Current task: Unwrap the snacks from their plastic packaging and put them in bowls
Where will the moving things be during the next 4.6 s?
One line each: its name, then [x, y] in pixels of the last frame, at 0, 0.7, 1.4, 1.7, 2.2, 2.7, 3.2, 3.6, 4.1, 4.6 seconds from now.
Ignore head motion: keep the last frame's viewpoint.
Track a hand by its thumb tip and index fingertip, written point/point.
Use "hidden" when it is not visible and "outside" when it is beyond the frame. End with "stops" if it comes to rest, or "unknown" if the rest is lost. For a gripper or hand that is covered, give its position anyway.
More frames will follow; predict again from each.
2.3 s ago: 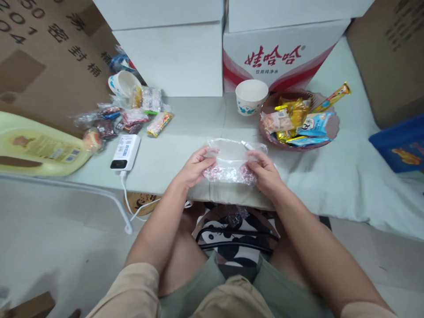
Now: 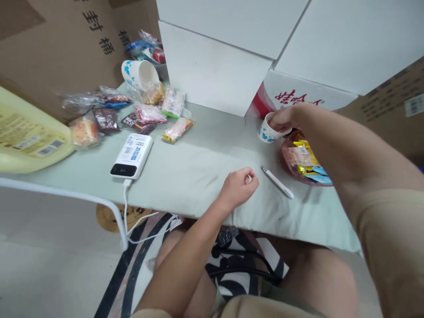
yellow snack packet: [178, 130] [175, 135] [257, 197] [263, 180] [252, 171] [249, 168] [240, 162] [254, 192] [246, 177] [254, 180]
clear plastic wrap: [178, 130] [175, 135] [263, 201] [265, 182] [253, 173] [250, 170] [241, 162] [254, 191] [257, 181] [258, 182]
white utility knife: [278, 182] [278, 182] [278, 182] [280, 181] [284, 180] [280, 178] [284, 181] [289, 186] stops
left hand: [256, 180]/[255, 185] [255, 202]/[253, 209] [267, 180]/[260, 184] [280, 191]/[270, 176] [267, 173]/[259, 167] [264, 177]/[255, 168] [254, 166]/[238, 155] [260, 181]/[255, 174] [235, 166]/[230, 155] [251, 180]/[248, 180]
right hand: [271, 96]/[274, 109] [189, 132]/[179, 129] [271, 202]/[266, 194] [281, 193]/[273, 185] [284, 191]/[279, 181] [288, 190]/[276, 194] [287, 189]/[280, 185] [278, 194]/[274, 181] [301, 192]/[297, 189] [294, 199]/[288, 189]

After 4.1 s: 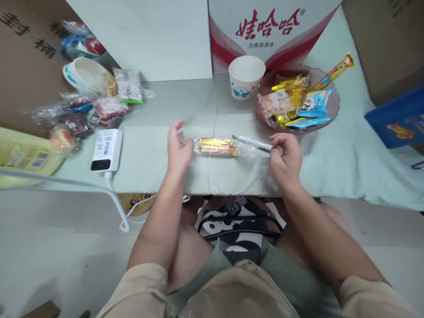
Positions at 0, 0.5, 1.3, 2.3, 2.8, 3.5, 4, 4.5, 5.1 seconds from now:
yellow snack packet: [217, 147] [221, 148] [233, 158] [259, 153] [268, 87] stops
clear plastic wrap: [229, 148] [224, 149] [214, 152] [210, 157] [207, 161] [210, 169] [219, 182] [227, 169] [228, 177]
left hand: [198, 138]/[190, 128] [206, 148]/[203, 149] [222, 162]/[220, 156] unknown
right hand: [271, 148]/[266, 146] [259, 157]/[253, 148] [238, 167]/[233, 154] [257, 158]/[259, 138] [287, 50]/[293, 44] [258, 114]/[256, 105] [231, 161]/[235, 163] [252, 155]/[258, 140] [248, 151]/[249, 141]

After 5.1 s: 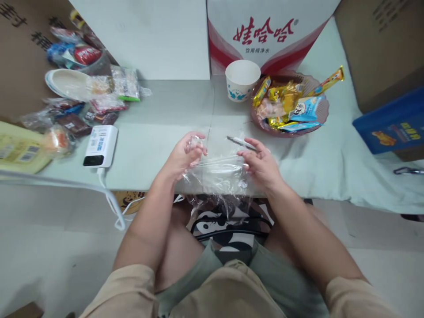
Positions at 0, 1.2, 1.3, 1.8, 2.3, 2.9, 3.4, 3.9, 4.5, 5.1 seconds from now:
clear plastic wrap: [220, 177] [223, 172] [223, 173] [223, 170] [226, 164] [215, 154] [217, 157] [218, 160] [219, 172] [222, 166]
left hand: [206, 146]/[203, 141] [207, 148]/[201, 138] [208, 149]/[201, 140] [182, 126]/[182, 136] [194, 144]/[189, 148] [180, 126]/[176, 136] [189, 147]/[180, 131] [190, 153]/[186, 139] [186, 136]/[180, 140] [199, 155]/[192, 126]
right hand: [240, 152]/[242, 143] [258, 140]/[259, 145] [259, 140]/[261, 145] [265, 139]/[266, 144] [274, 135]/[276, 141] [247, 156]/[257, 136] [247, 159]/[261, 134] [253, 159]/[251, 148] [257, 164]/[258, 148] [254, 170]/[251, 160]

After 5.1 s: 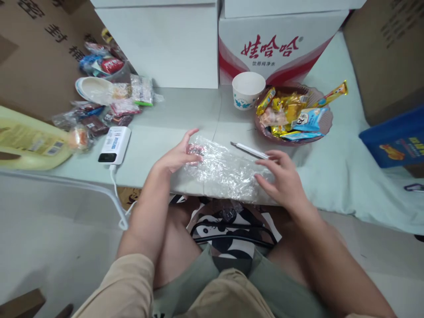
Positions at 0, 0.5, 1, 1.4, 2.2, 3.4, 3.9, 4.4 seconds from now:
clear plastic wrap: [223, 170] [220, 183] [231, 167] [229, 162] [229, 171] [229, 158] [230, 162] [239, 151]
left hand: [202, 157]/[197, 130] [214, 160]/[218, 144] [212, 138]/[216, 135] [227, 163]/[229, 152] [212, 157]/[216, 154] [218, 155]/[217, 150] [214, 162]/[214, 156] [219, 155]/[215, 150]
right hand: [254, 175]/[252, 165] [243, 179]/[242, 168] [239, 159]/[242, 161] [242, 155]/[240, 156] [247, 168]/[242, 153] [240, 160]/[240, 157] [243, 161]/[248, 153] [247, 158]/[252, 158]

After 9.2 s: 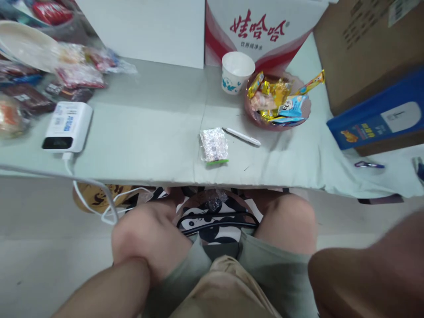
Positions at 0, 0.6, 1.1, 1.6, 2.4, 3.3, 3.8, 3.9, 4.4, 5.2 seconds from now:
white utility knife: [242, 137] [232, 136] [238, 134] [241, 140] [240, 137] [242, 141] stops
green-edged cracker packet: [214, 147] [214, 147] [218, 144] [207, 131] [202, 128] [216, 145] [221, 153] [222, 151] [242, 146] [274, 152]
clear plastic wrap: [214, 145] [214, 145] [218, 144] [209, 131] [204, 128] [224, 146] [211, 161] [211, 158] [202, 140] [211, 142]

